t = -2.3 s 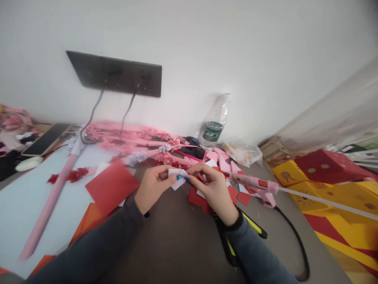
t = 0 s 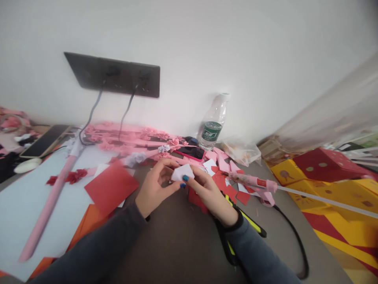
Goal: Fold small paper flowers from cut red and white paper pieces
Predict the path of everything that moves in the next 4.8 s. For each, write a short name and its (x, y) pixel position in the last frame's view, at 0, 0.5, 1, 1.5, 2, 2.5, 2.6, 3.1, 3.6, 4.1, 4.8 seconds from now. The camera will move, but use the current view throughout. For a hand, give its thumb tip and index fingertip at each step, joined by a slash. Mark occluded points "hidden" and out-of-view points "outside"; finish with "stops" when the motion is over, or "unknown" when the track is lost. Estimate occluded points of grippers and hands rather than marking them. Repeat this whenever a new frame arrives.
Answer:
small folded white paper: (182, 173) (184, 174) (185, 175) (187, 176) (181, 184) (177, 190) (177, 190) (181, 171) (178, 172) (178, 175) (179, 178)
left hand: (181, 180)/(178, 170) (176, 176)/(179, 177) (179, 176)/(179, 170) (178, 178)/(179, 174) (177, 174)/(177, 177) (171, 169)/(170, 163) (166, 164)/(165, 161) (179, 177)/(180, 177) (182, 177)/(180, 172) (186, 180)/(182, 179) (185, 176)/(189, 180)
right hand: (182, 175)/(178, 178) (183, 177)/(175, 177) (183, 176)/(178, 178) (184, 175)/(182, 180) (176, 180)/(180, 188) (176, 184)/(183, 188) (177, 183)/(183, 187) (181, 176)/(180, 177) (184, 174)/(187, 179) (184, 174)/(185, 176) (186, 176)/(182, 180)

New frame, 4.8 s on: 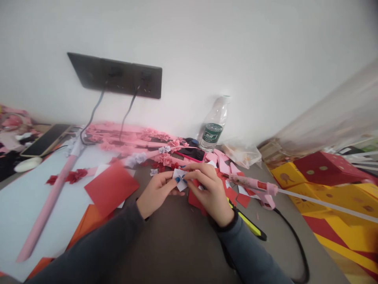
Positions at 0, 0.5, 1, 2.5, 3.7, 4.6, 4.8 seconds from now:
small folded white paper: (180, 179) (179, 181) (181, 177) (185, 179) (187, 180) (182, 174) (183, 174)
left hand: (186, 177)/(189, 181) (184, 176)/(187, 182) (184, 177)/(177, 179) (183, 177)/(181, 171) (186, 180)/(182, 179) (183, 177)/(185, 177) (184, 176)/(186, 175)
right hand: (186, 177)/(183, 181) (186, 179)/(183, 183) (184, 175)/(184, 176) (188, 178)/(190, 180) (184, 179)/(189, 176) (187, 174)/(188, 171) (189, 174)/(186, 169)

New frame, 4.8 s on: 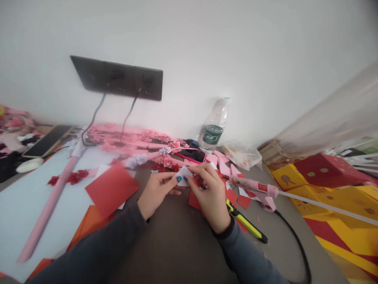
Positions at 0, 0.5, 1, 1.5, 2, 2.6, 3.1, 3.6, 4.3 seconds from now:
left hand: (184, 177)/(187, 176) (182, 178)/(187, 174) (184, 176)/(187, 177) (183, 177)/(185, 181) (182, 177)/(184, 181) (181, 177)/(177, 172) (179, 179)/(181, 180) (183, 179)/(177, 168) (184, 179)/(183, 177)
right hand: (190, 175)/(186, 171) (191, 176)/(189, 178) (191, 180)/(184, 182) (187, 181)/(184, 186) (184, 176)/(190, 184) (187, 177)/(190, 186) (184, 178)/(189, 189) (185, 177)/(187, 186) (187, 177)/(194, 186)

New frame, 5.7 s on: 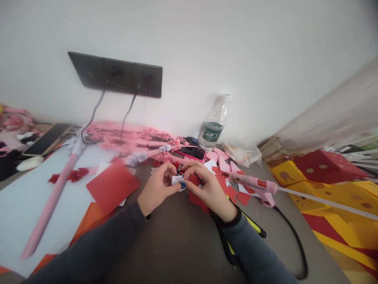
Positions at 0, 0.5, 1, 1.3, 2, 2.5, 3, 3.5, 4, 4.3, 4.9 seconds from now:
small folded white paper: (178, 181) (178, 183) (182, 182) (182, 182) (181, 179) (182, 179) (180, 177) (177, 174) stops
left hand: (185, 184)/(175, 177) (186, 185)/(183, 174) (187, 186)/(182, 172) (186, 185)/(181, 173) (188, 182)/(183, 170) (187, 181)/(183, 168) (184, 182)/(181, 175) (186, 178)/(181, 181) (185, 177)/(181, 175) (184, 177)/(179, 173) (184, 177)/(178, 177)
right hand: (182, 180)/(185, 182) (182, 180)/(185, 183) (186, 174)/(187, 181) (185, 176)/(186, 181) (189, 178)/(185, 183) (188, 181)/(187, 187) (187, 175)/(190, 181) (189, 173)/(187, 171) (187, 174)/(182, 169) (187, 175)/(182, 173) (185, 174)/(185, 179)

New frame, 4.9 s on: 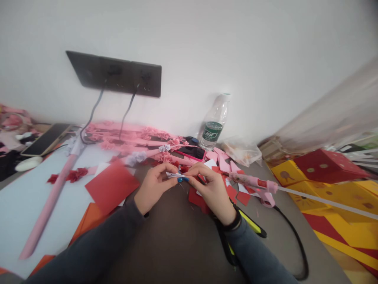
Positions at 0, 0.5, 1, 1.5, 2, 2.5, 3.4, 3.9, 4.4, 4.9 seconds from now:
small folded white paper: (177, 176) (176, 177) (183, 173) (183, 176) (183, 175) (180, 174) (180, 177) (181, 180) stops
left hand: (183, 177)/(177, 177) (184, 180)/(174, 175) (181, 172)/(180, 169) (181, 171)/(179, 172) (180, 177)/(184, 176) (181, 178)/(182, 176) (180, 179)/(185, 180) stops
right hand: (184, 174)/(184, 179) (184, 175)/(185, 180) (188, 172)/(189, 175) (187, 173)/(189, 177) (186, 175)/(189, 181) (186, 173)/(188, 181) (187, 174)/(188, 176) (185, 176)/(188, 181) (188, 172)/(188, 178) (191, 170)/(190, 173)

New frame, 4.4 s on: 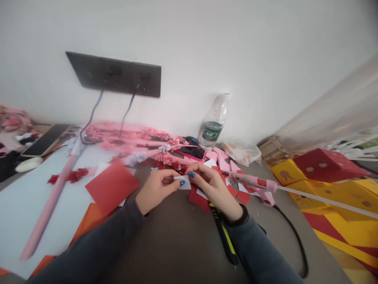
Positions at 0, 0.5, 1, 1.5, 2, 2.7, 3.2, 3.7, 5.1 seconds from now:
small folded white paper: (183, 181) (184, 181) (179, 176) (179, 176) (180, 177) (180, 179) (183, 174) (181, 172) (178, 175)
left hand: (183, 181)/(186, 184) (183, 182)/(186, 182) (180, 178)/(182, 177) (178, 178)/(164, 182) (179, 178)/(182, 178) (177, 176)/(179, 178) (177, 175)/(180, 178) (182, 177)/(176, 176) (172, 175)/(181, 173)
right hand: (189, 172)/(188, 178) (192, 170)/(190, 173) (186, 176)/(181, 174) (186, 178)/(180, 177) (186, 176)/(184, 179) (187, 174)/(185, 177) (184, 172)/(185, 181) (184, 175)/(184, 183) (183, 175)/(182, 174)

